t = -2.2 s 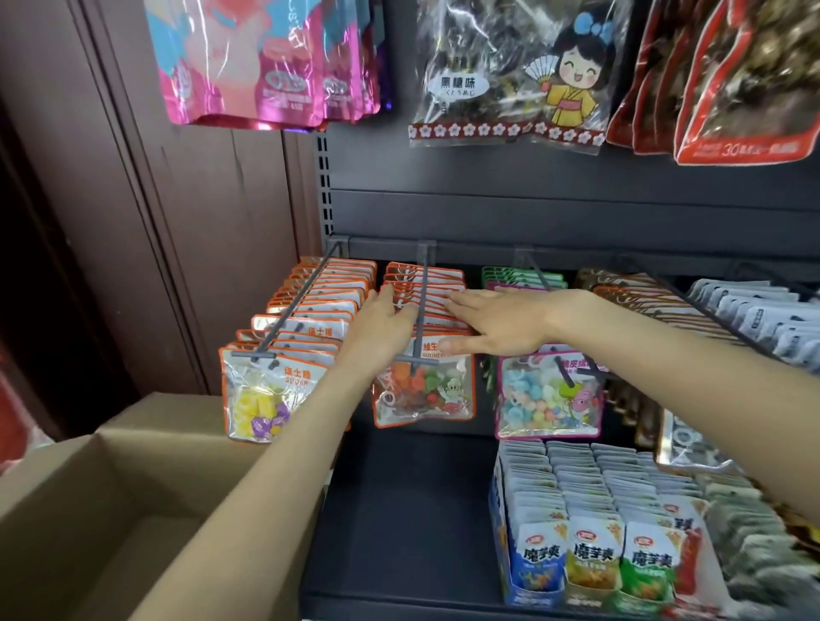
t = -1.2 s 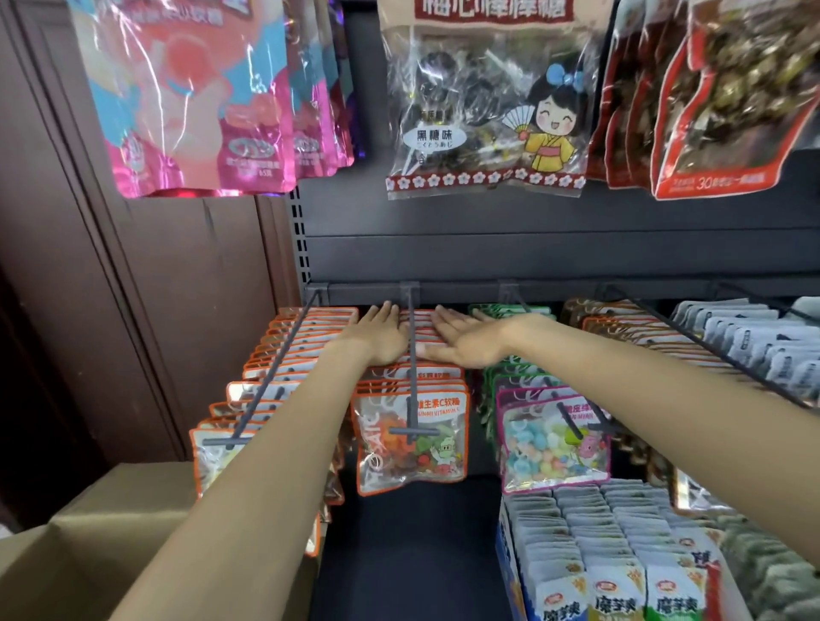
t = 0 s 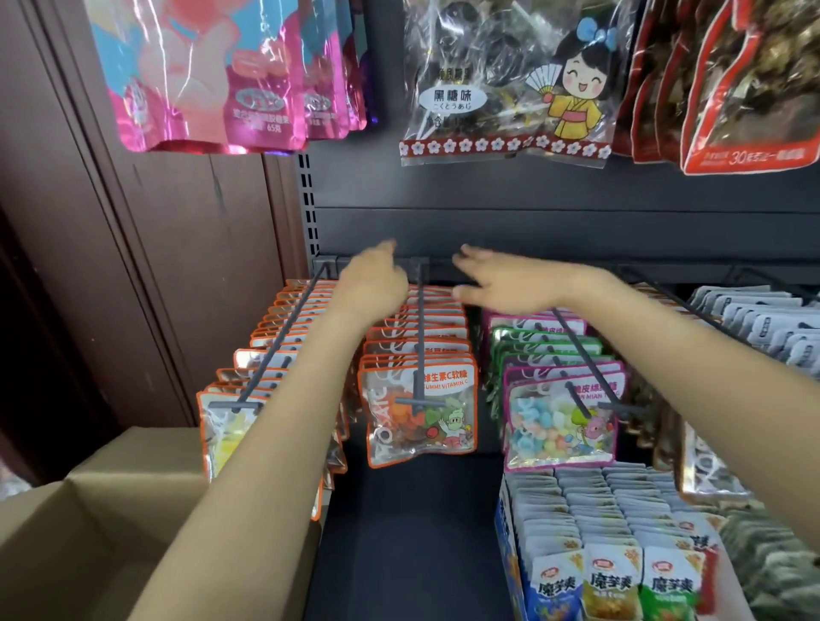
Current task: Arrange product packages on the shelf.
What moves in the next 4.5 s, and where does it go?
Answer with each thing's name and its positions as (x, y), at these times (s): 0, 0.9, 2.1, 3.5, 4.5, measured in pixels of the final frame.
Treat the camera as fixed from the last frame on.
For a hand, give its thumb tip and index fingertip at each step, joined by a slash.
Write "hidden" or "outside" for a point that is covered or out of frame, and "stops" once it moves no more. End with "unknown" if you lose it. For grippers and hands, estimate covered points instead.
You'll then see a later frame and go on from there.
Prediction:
left hand: (391, 262)/(387, 234) (391, 362)/(360, 337) (393, 388)/(366, 341) (415, 362)/(416, 317) (427, 351)/(428, 316)
right hand: (449, 284)/(456, 248) (417, 387)/(479, 323) (437, 409)/(429, 351) (436, 330)/(425, 333) (445, 305)/(432, 296)

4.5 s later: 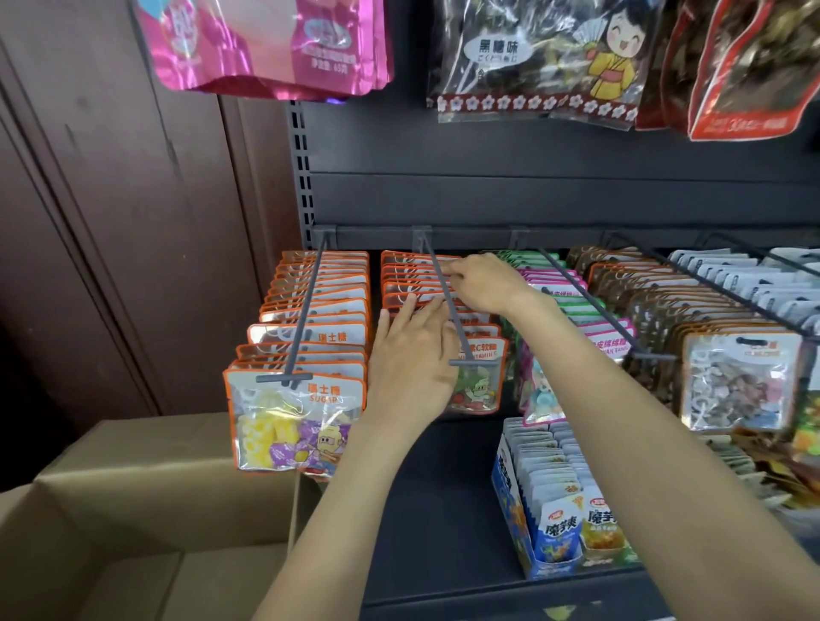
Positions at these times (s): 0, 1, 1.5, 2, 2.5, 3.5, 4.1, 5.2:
row of orange-edged vitamin C gummy packets: (448, 338) (431, 351) stops
row of orange-edged yellow and purple candy packets: (305, 371) (305, 371) (340, 379) (346, 383) (346, 383) (304, 365) (298, 370) (307, 369)
left hand: (453, 317)/(448, 283) (228, 284)/(244, 260) (298, 273)/(311, 252) (292, 256)/(311, 241) (292, 260)/(305, 242) (303, 402)/(249, 320) (262, 331)/(269, 311) (301, 326)/(312, 319)
right hand: (454, 273)/(437, 265) (340, 291)/(325, 268) (335, 284)/(346, 254) (338, 277)/(348, 252) (329, 274)/(339, 245) (299, 419)/(322, 339) (300, 432)/(319, 352) (297, 436)/(325, 351)

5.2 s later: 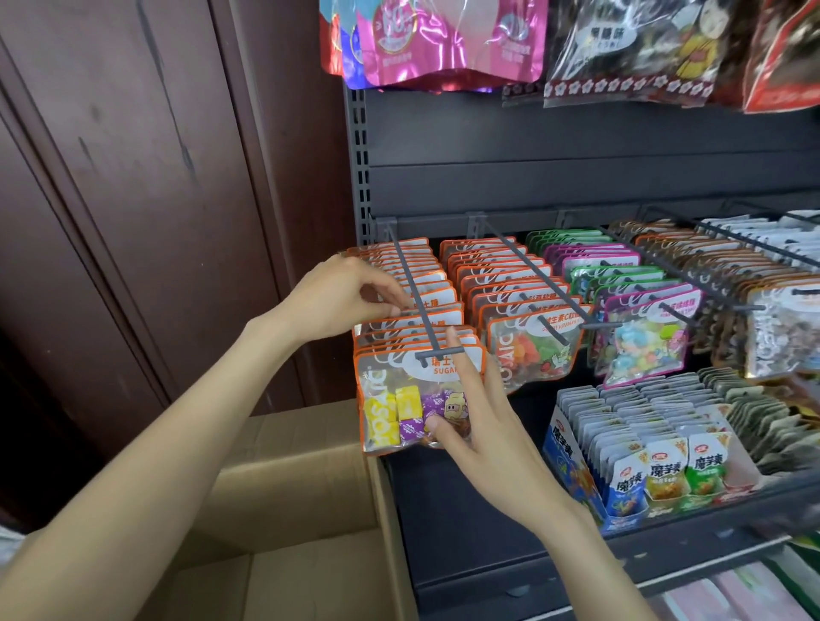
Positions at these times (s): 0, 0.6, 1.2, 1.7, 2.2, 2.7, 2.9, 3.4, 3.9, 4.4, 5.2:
row of orange-edged yellow and purple candy packets: (413, 352) (415, 353) (416, 356) (418, 357) (418, 357) (423, 361) (426, 364) (424, 360) (418, 355) (411, 355) (411, 355)
left hand: (399, 312)/(410, 305) (395, 303)/(402, 294) (348, 291)/(356, 294) (364, 294)/(352, 276) (351, 289)/(383, 290) (361, 237)/(344, 242) (362, 240)/(345, 244) (348, 263)/(354, 273) (364, 300)/(363, 285) (365, 329)/(397, 336) (372, 307)/(363, 291)
right hand: (425, 412)/(448, 330) (429, 413)/(457, 328) (455, 263)/(440, 231) (423, 302)/(426, 275) (423, 295)/(426, 263) (412, 261)/(419, 234) (411, 262)/(420, 238) (435, 265)/(427, 225) (498, 323)/(496, 279) (439, 368)/(459, 306) (444, 363)/(463, 303)

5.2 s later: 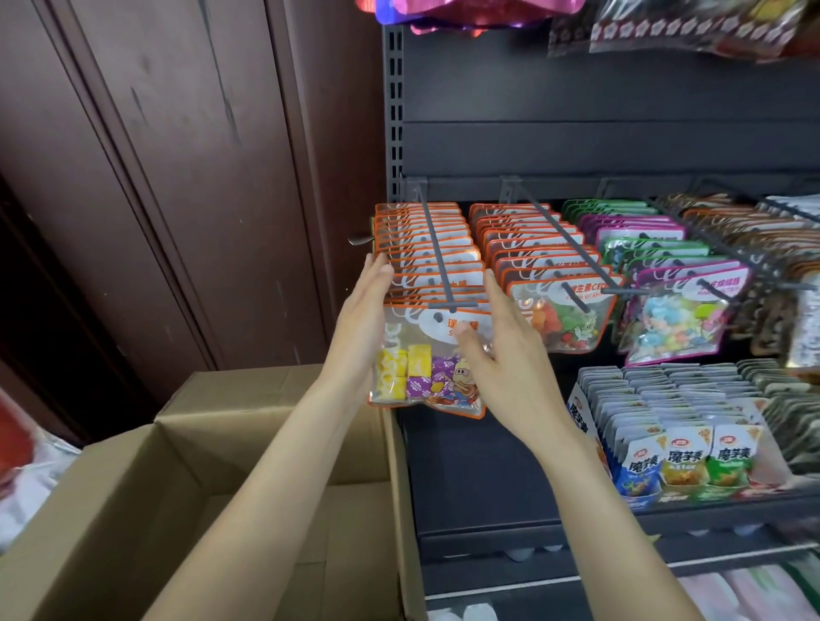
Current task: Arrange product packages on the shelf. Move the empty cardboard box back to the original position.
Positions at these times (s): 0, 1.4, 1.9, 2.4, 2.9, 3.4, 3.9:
empty open cardboard box: (250, 499) (250, 499) (250, 499) (250, 499) (250, 499) (272, 509) (211, 550)
left hand: (392, 260)/(386, 246) (402, 282)/(375, 240) (395, 299)/(380, 248) (347, 320)/(340, 291) outside/(285, 557) (123, 580)/(132, 535) outside
right hand: (459, 320)/(484, 263) (459, 329)/(506, 269) (461, 331)/(509, 267) (493, 341)/(501, 308) (392, 573)/(411, 526) (404, 552)/(415, 508) (351, 600)/(362, 548)

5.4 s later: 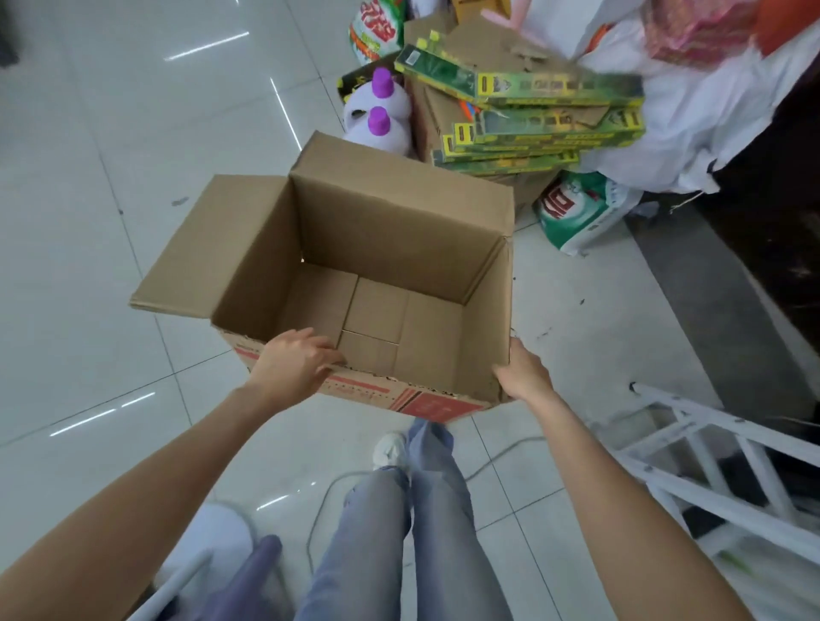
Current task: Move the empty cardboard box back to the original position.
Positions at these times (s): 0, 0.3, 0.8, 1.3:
empty open cardboard box: (372, 294) (356, 287) (326, 207) (355, 218)
left hand: (323, 387)/(332, 374) (311, 323)/(313, 315) (273, 244)/(280, 244) (329, 274)/(337, 277)
right hand: (494, 365)/(500, 349) (441, 333)/(439, 324) (385, 273)/(397, 261) (427, 262)/(436, 250)

